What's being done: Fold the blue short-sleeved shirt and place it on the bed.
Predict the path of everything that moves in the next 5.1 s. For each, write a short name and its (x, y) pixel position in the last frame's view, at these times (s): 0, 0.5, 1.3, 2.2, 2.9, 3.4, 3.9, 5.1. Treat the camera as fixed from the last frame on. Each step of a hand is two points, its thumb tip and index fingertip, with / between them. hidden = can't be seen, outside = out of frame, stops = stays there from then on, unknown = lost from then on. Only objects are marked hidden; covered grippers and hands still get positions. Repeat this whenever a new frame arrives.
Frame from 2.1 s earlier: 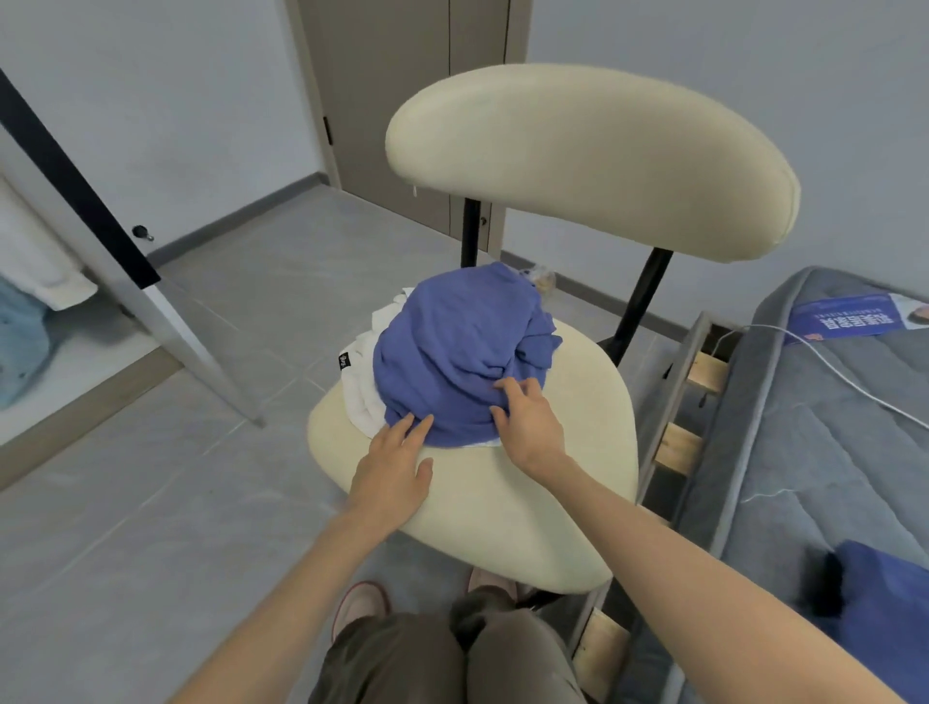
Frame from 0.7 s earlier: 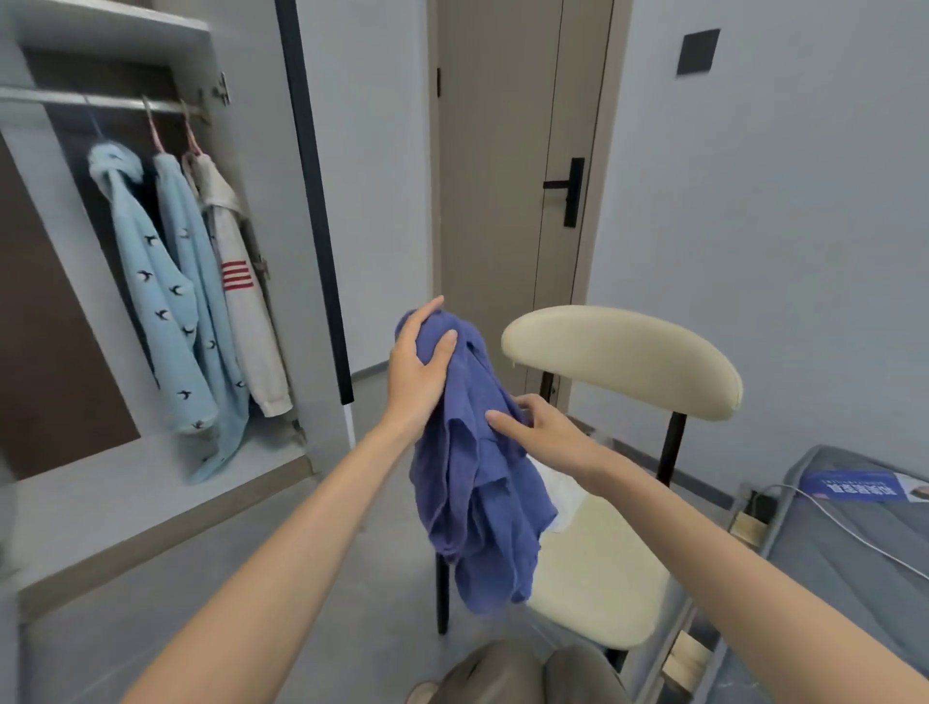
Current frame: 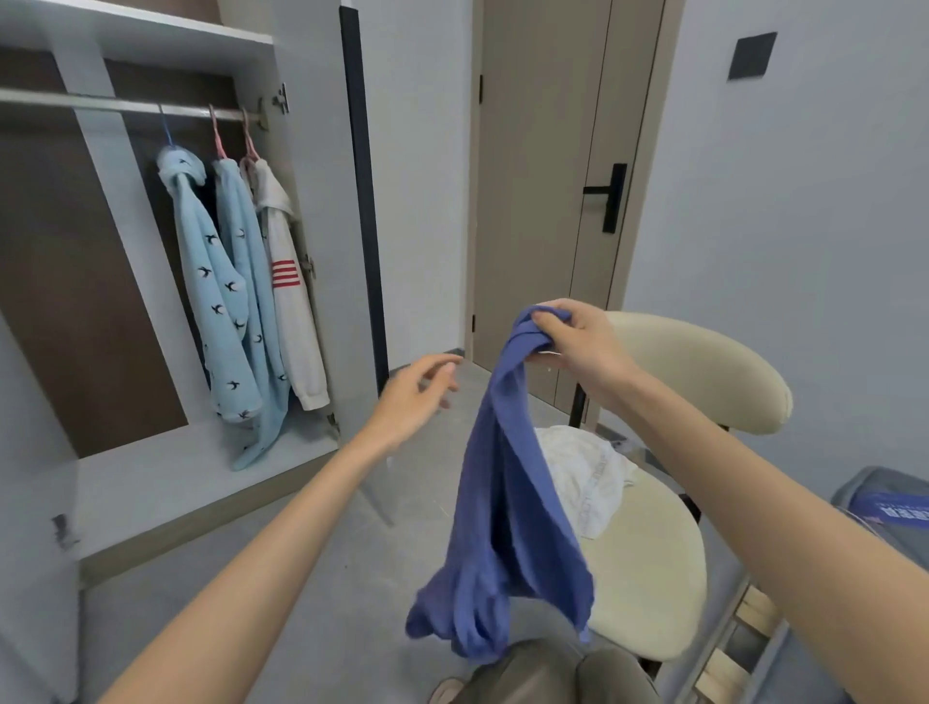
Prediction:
blue embroidered short-sleeved shirt: (505, 501) (482, 465) (398, 508) (397, 533) (396, 542) (346, 516) (337, 469) (813, 307)
left hand: (449, 365)/(463, 359) (475, 400)/(470, 406) (372, 366)/(393, 363) (340, 396)/(327, 405) (282, 445)/(273, 454) (266, 400)/(262, 414) (278, 351)/(272, 372) outside
right hand: (536, 318)/(523, 322) (511, 261)/(509, 257) (462, 445)/(468, 380) (418, 432)/(449, 444) (459, 449)/(476, 435) (426, 415)/(455, 403) (448, 352)/(426, 348) outside

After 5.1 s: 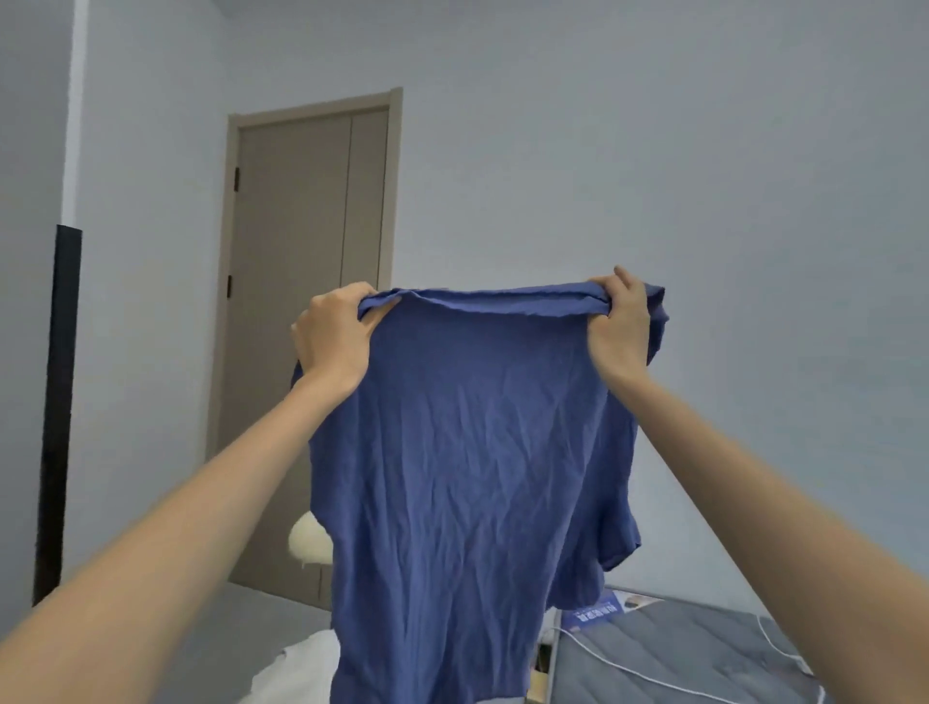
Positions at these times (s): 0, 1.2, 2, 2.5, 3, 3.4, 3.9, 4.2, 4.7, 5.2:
blue embroidered short-sleeved shirt: (467, 486) (729, 664) outside outside outside outside outside outside outside outside
left hand: (390, 286)/(369, 320) (591, 377)/(569, 401) (655, 446)/(622, 462) (641, 532)/(642, 544) (660, 631)/(658, 623) outside outside outside outside outside/(600, 700)
right hand: (610, 319)/(583, 289) (869, 406)/outside (863, 485)/outside (859, 600)/(871, 611) outside outside outside outside outside outside

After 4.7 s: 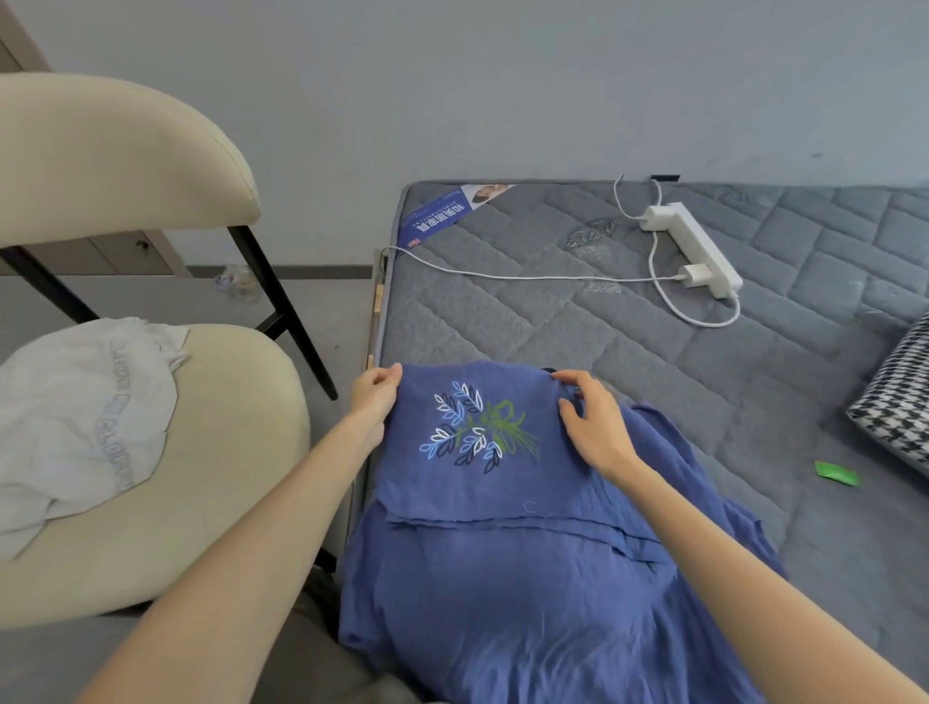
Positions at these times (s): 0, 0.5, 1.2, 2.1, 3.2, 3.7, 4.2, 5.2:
blue embroidered short-sleeved shirt: (530, 537) (536, 527) (545, 528) (535, 529) (576, 556) (546, 481) (528, 411) (513, 503)
left hand: (399, 365)/(400, 384) (439, 353)/(425, 336) (546, 420)/(539, 383) (489, 390)/(472, 353) (451, 439)/(406, 412) (423, 297)/(346, 263) (400, 237)/(381, 240) (363, 475)/(406, 453)
right hand: (564, 400)/(553, 378) (606, 396)/(590, 383) (643, 401)/(643, 427) (600, 426)/(591, 379) (685, 398)/(756, 419) (707, 354)/(764, 323) (698, 277)/(714, 259) (705, 502)/(698, 495)

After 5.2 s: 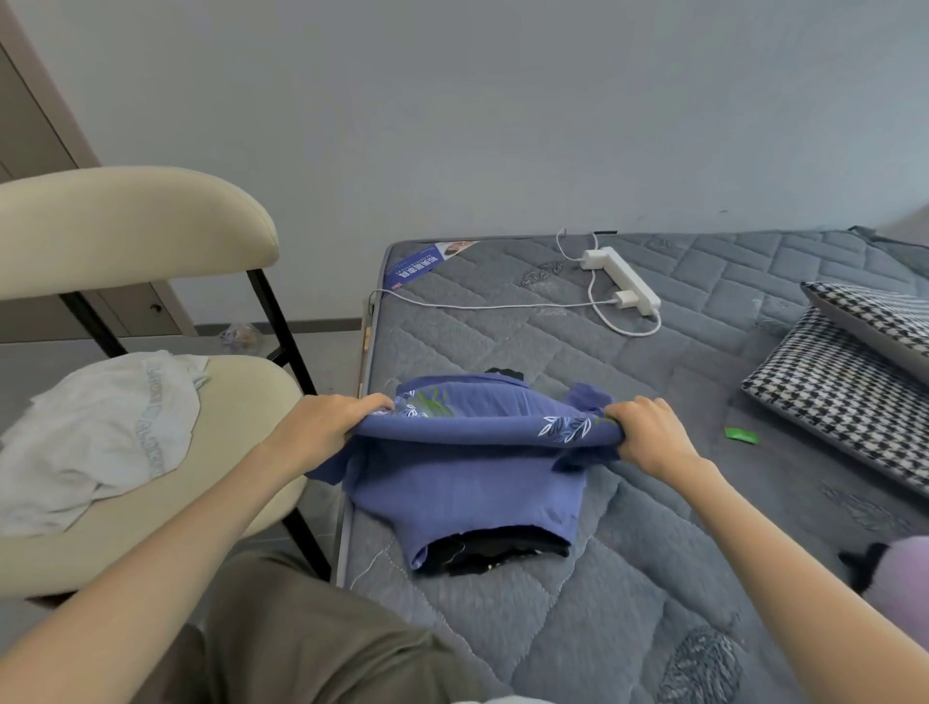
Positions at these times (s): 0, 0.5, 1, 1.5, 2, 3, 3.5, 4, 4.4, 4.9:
blue embroidered short-sleeved shirt: (472, 443) (485, 456) (479, 459) (484, 473) (476, 479) (477, 470) (473, 428) (467, 302) (492, 431) (488, 436)
left hand: (358, 422)/(390, 405) (354, 511)/(406, 474) (431, 526)/(421, 517) (427, 560)/(419, 548) (413, 423)/(416, 409) (395, 446)/(355, 439) (365, 407)/(340, 391) (318, 287)/(315, 294) (350, 495)/(375, 471) (371, 517)/(382, 479)
right hand: (617, 437)/(612, 432) (609, 524)/(607, 510) (559, 519)/(561, 506) (575, 546)/(577, 538) (537, 443)/(522, 418) (544, 427)/(579, 421) (564, 395)/(615, 369) (600, 289)/(606, 286) (641, 465)/(630, 459) (601, 513)/(603, 471)

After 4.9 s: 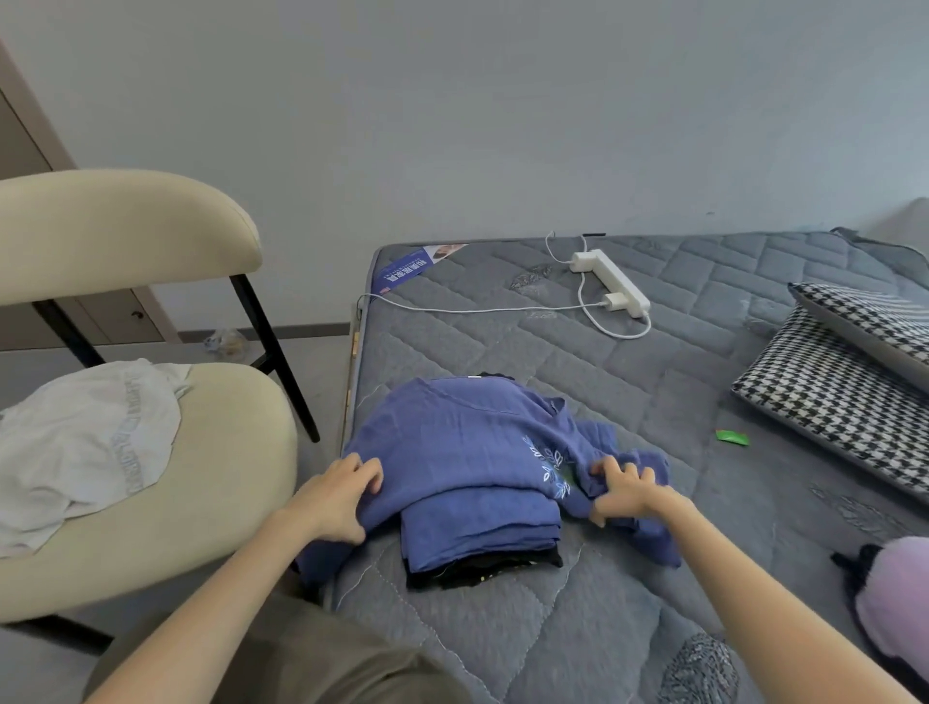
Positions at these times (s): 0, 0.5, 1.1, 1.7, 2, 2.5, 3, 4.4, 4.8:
blue embroidered short-sleeved shirt: (479, 443) (466, 439) (475, 445) (477, 449) (482, 446) (486, 443) (488, 445) (477, 442) (456, 433)
left hand: (360, 530)/(371, 490) (511, 477)/(515, 439) (510, 482)/(523, 452) (512, 485)/(523, 453) (512, 485)/(524, 454) (511, 485)/(526, 459) (513, 485)/(527, 459) (507, 484)/(523, 454) (446, 431)/(451, 447)
right hand: (595, 519)/(597, 477) (583, 445)/(577, 456) (580, 421)/(577, 404) (654, 471)/(690, 488) (645, 454)/(649, 469) (669, 448)/(673, 474) (653, 444)/(669, 475) (613, 415)/(624, 413) (504, 392)/(494, 389)

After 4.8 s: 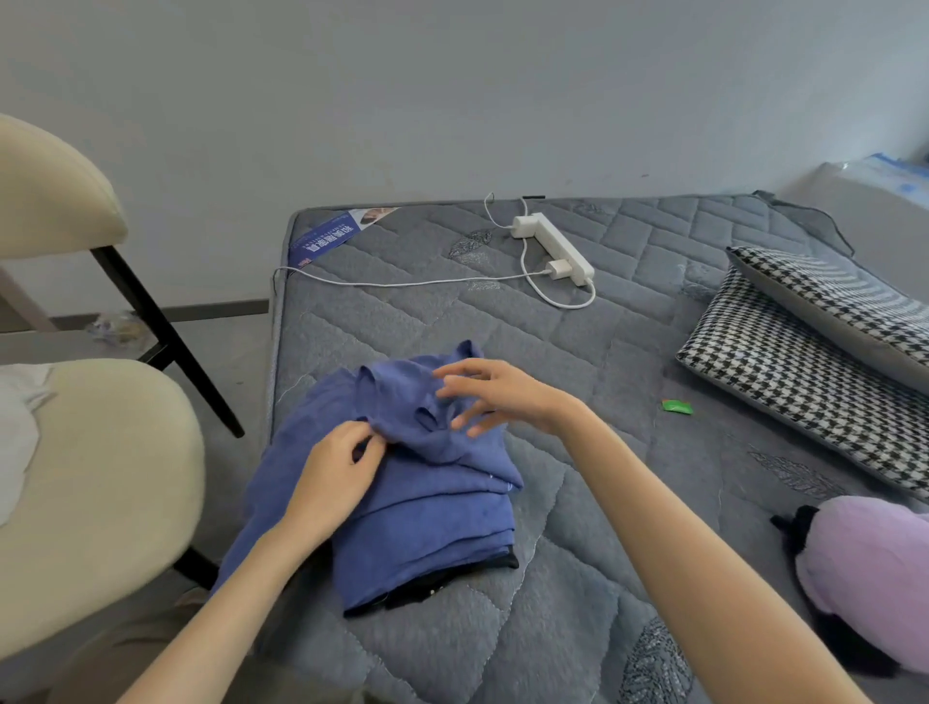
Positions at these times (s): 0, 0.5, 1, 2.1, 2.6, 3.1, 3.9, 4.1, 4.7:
blue embroidered short-sleeved shirt: (392, 435) (396, 436) (375, 442) (380, 436) (370, 443) (363, 440) (409, 427) stops
left hand: (379, 434)/(386, 452) (407, 441)/(402, 413) (330, 455)/(336, 460) (197, 541)/(282, 561) (203, 511)/(239, 493) (232, 427)/(252, 423) (452, 393)/(445, 366) (408, 383)/(410, 363) (332, 367)/(326, 377)
right hand: (445, 384)/(434, 380) (470, 385)/(516, 347) (444, 378)/(428, 354) (256, 508)/(234, 506) (261, 482)/(236, 481) (326, 395)/(301, 380) (476, 374)/(474, 376) (476, 353)/(470, 361) (457, 385)/(476, 354)

